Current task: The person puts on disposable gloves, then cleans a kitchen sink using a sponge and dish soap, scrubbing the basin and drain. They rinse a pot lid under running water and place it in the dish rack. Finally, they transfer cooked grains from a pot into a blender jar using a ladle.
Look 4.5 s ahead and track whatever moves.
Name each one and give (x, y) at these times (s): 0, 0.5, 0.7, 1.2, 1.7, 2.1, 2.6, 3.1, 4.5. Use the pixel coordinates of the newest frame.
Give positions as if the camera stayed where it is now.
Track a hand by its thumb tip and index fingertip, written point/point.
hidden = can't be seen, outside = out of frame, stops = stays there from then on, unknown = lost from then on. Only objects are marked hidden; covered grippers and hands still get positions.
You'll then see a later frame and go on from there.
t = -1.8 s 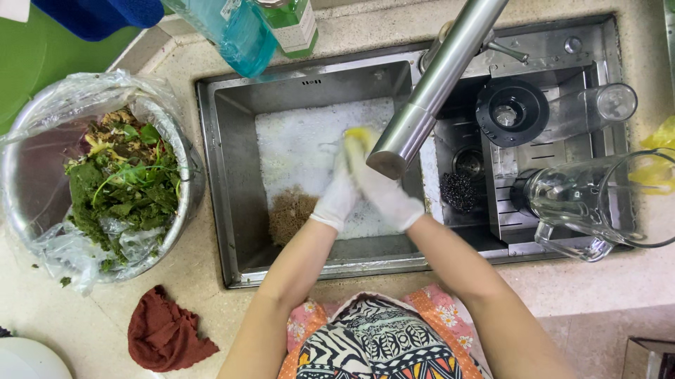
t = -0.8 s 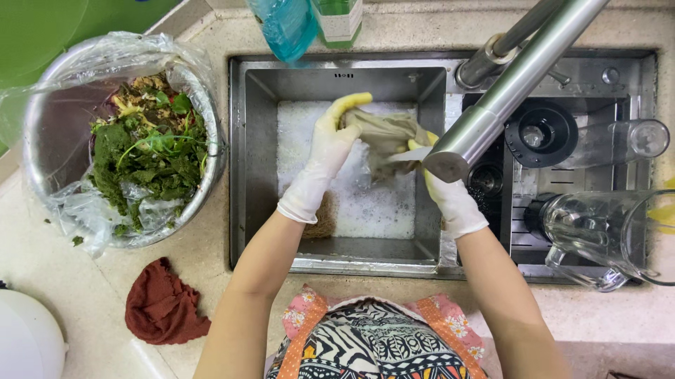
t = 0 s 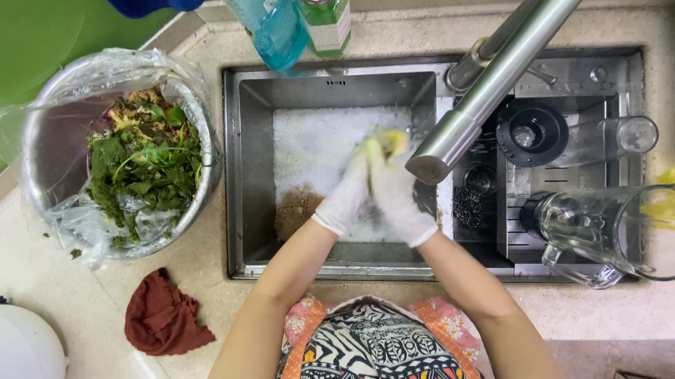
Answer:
grey-beige cloth: (378, 145) (381, 129) (375, 145) (382, 149) (380, 138) (368, 144) (357, 147) (374, 152) (369, 139)
left hand: (377, 127)/(401, 134) (371, 127)/(384, 134) (366, 124)/(378, 136) (373, 128)/(388, 134) (391, 130)/(395, 134) (350, 125)/(363, 134) (360, 126)/(380, 126) (368, 133)/(384, 137) (361, 128)/(384, 131)
right hand: (373, 147)/(384, 134) (382, 152)/(401, 125) (385, 158)/(393, 141) (370, 142)/(374, 140) (380, 153)/(372, 154) (360, 151)/(359, 146) (359, 153)/(367, 142) (370, 149)/(370, 138) (365, 146)/(375, 137)

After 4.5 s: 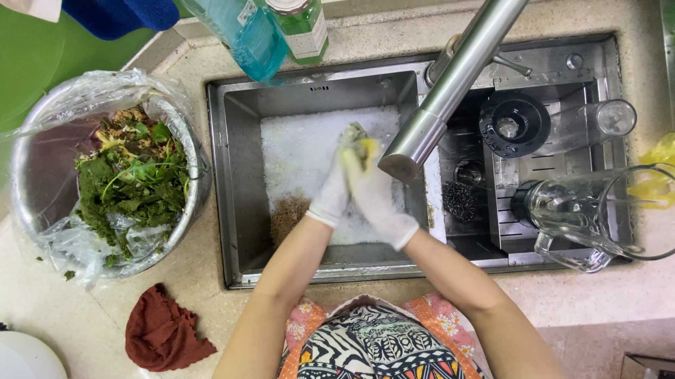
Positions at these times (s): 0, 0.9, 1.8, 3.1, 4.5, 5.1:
grey-beige cloth: (355, 142) (347, 168) (369, 143) (362, 146) (358, 153) (361, 132)
left hand: (348, 132)/(371, 133) (348, 144)/(375, 145) (344, 142)/(340, 140) (353, 130)/(379, 144) (389, 159)/(370, 137) (355, 141)/(356, 125)
right hand: (351, 149)/(361, 140) (344, 154)/(351, 156) (386, 137)/(385, 126) (354, 160)/(363, 139) (356, 128)/(345, 124) (393, 140)/(382, 138)

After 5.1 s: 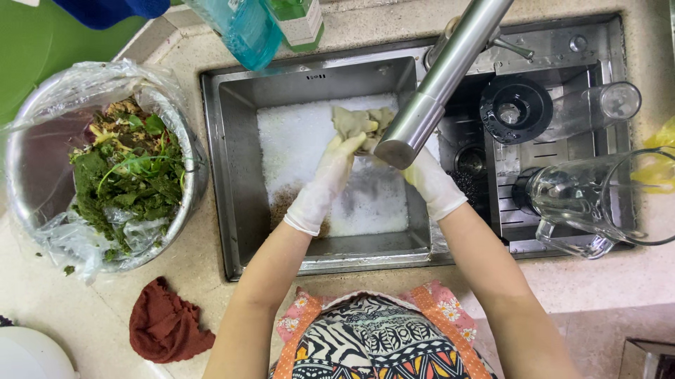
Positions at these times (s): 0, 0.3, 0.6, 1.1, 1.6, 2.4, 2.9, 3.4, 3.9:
grey-beige cloth: (361, 124) (358, 134) (351, 147) (374, 138) (372, 131) (354, 143) (367, 146) (370, 157) (372, 168)
left hand: (355, 134)/(356, 118) (349, 152)/(340, 105) (353, 128)/(365, 125) (358, 125)/(377, 123) (345, 127)/(363, 139) (354, 132)/(372, 132) (349, 127)/(378, 141) (354, 127)/(376, 130) (373, 148)/(383, 151)
right hand: (393, 133)/(382, 131) (383, 132)/(372, 121) (347, 149)/(353, 147) (369, 149)/(372, 139) (382, 137)/(378, 129) (356, 152)/(363, 139) (351, 154)/(360, 150) (349, 145)/(368, 131) (355, 134)/(354, 134)

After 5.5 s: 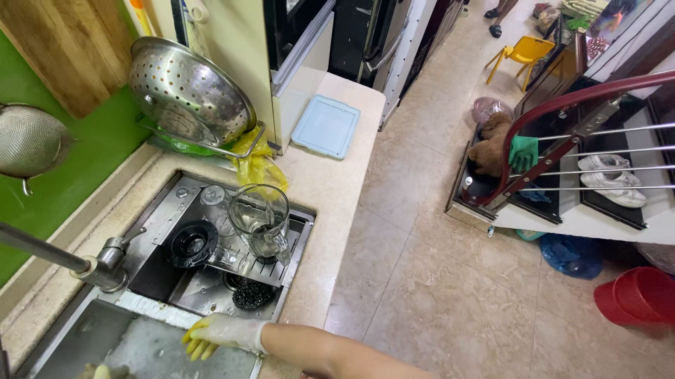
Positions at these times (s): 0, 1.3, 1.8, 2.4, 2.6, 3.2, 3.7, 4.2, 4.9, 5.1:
grey-beige cloth: (105, 373) hidden outside outside outside outside outside (176, 374) (153, 367) (158, 377)
metal faucet lever: (134, 235) (134, 235) (134, 235) (134, 235) (134, 235) (134, 235) (134, 235) (134, 235) (134, 235) (145, 245)
right hand: (183, 335)/(173, 344) (174, 344)/(174, 348) (134, 367)/(130, 372) (155, 373)/(155, 374) (173, 376)/(176, 378) outside outside outside (155, 292)/(152, 269) (162, 269)/(163, 241)

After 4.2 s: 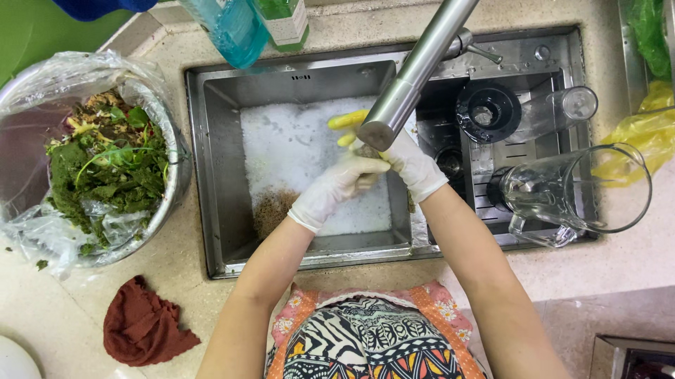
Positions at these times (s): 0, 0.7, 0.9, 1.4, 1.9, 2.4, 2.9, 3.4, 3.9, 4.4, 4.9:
grey-beige cloth: (366, 154) (348, 120) (345, 131) (375, 169) (354, 157) (376, 185) (399, 202) (416, 215) (581, 309) outside outside
metal faucet lever: (484, 53) (484, 53) (495, 32) (536, 57) stops
left hand: (383, 167)/(380, 157) (370, 134)/(369, 137) (364, 134)/(369, 139) (373, 153)/(378, 177) (371, 174)/(361, 178) (385, 177)/(366, 203) (392, 185)/(384, 179) (410, 211)/(412, 183) (545, 311)/(541, 282) outside outside
right hand: (355, 138)/(342, 125) (421, 76)/(444, 52) (448, 63)/(481, 39) (372, 133)/(349, 132) (361, 130)/(358, 120) (369, 136)/(339, 129) (325, 147)/(325, 135) (446, 233)/(440, 205) (612, 328)/(614, 307) outside outside

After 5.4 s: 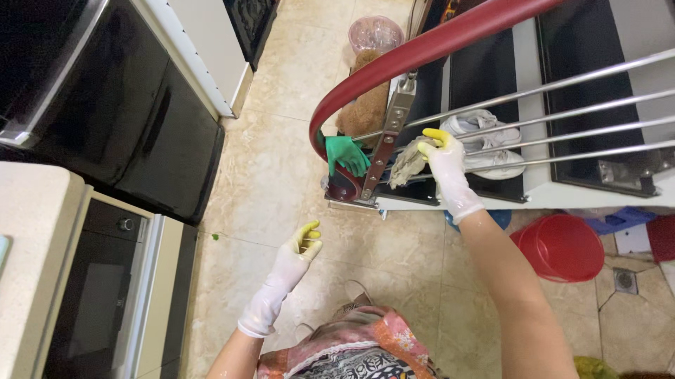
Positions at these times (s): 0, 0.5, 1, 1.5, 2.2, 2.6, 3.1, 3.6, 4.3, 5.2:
grey-beige cloth: (409, 162) (400, 169) (395, 173) hidden hidden hidden hidden hidden hidden hidden
left hand: (321, 248)/(319, 227) (321, 247)/(320, 230) (304, 250)/(300, 235) (237, 368)/(223, 357) outside outside outside outside outside unknown
right hand: (421, 149)/(426, 134) (409, 131)/(410, 123) (326, 262)/(319, 250) (279, 369)/(271, 375) outside outside outside outside unknown

